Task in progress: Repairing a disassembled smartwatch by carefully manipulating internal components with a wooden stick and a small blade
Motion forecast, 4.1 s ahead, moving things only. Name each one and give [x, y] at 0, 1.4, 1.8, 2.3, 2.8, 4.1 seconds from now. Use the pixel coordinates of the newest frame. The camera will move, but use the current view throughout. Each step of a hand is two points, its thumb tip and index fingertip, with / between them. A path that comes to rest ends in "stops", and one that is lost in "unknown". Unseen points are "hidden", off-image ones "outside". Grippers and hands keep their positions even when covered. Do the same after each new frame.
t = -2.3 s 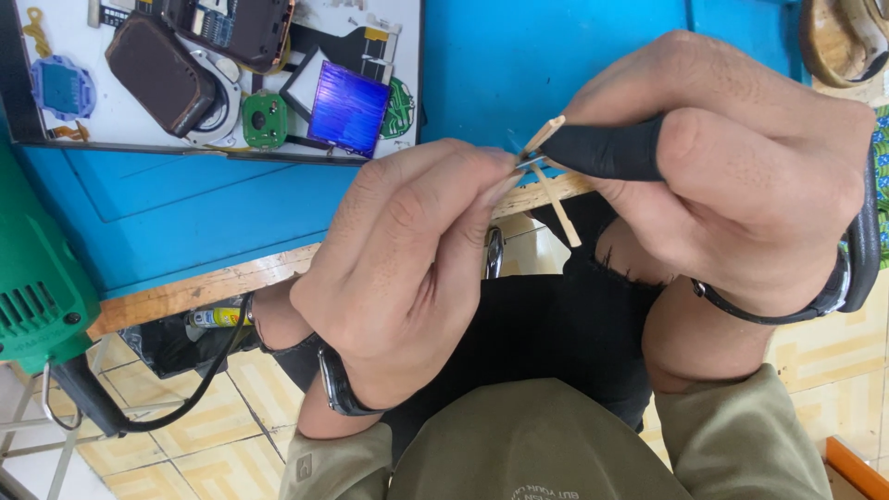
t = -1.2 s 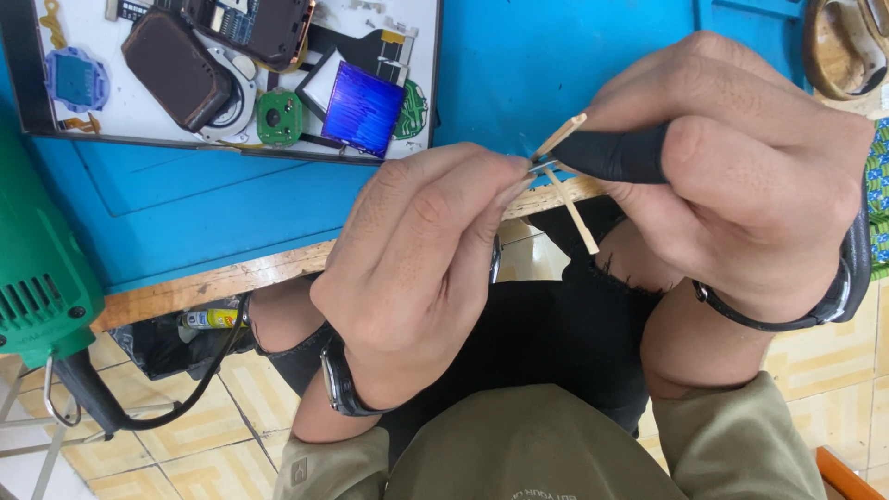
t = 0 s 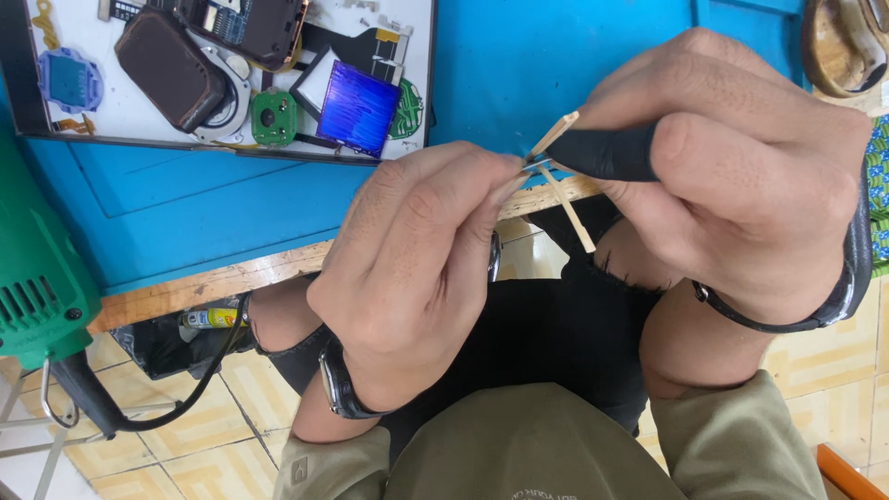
right hand: [592, 161]/[634, 178] [603, 173]/[619, 171] [601, 174]/[634, 182] [592, 173]/[649, 182] [615, 196]/[642, 180] [610, 195]/[639, 183]

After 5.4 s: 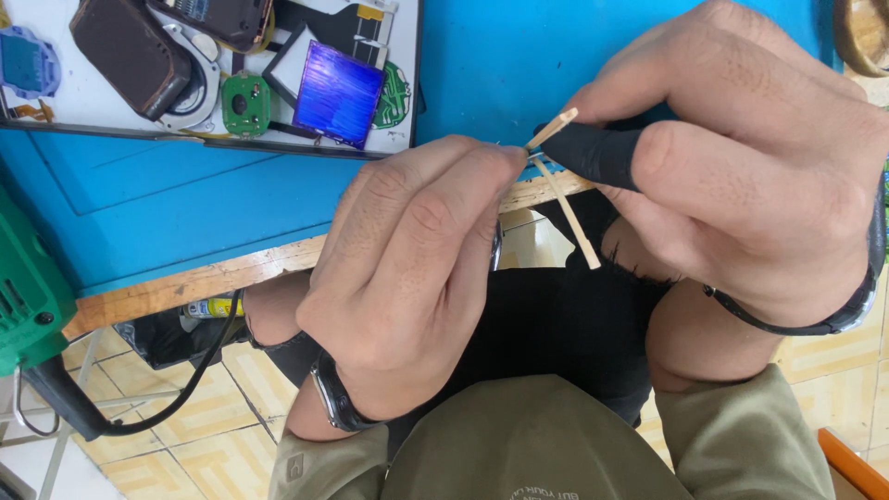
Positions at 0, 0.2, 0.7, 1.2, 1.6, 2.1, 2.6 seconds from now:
thin wooden stick: [550, 129] [547, 129] [546, 133] [577, 136] [545, 99] hidden hidden
small metal blade: [536, 156] [535, 157] [535, 157] [538, 154] [531, 139] hidden hidden
left hand: [493, 163]/[513, 164] [490, 165]/[515, 166] [484, 171]/[517, 160] [492, 165]/[519, 159] [479, 193]/[477, 174] [450, 180]/[419, 231] [391, 384]/[361, 407]
right hand: [613, 150]/[624, 171] [608, 147]/[630, 175] [591, 123]/[614, 171] [587, 156]/[624, 171] [559, 122]/[670, 143] [635, 77]/[695, 137] outside

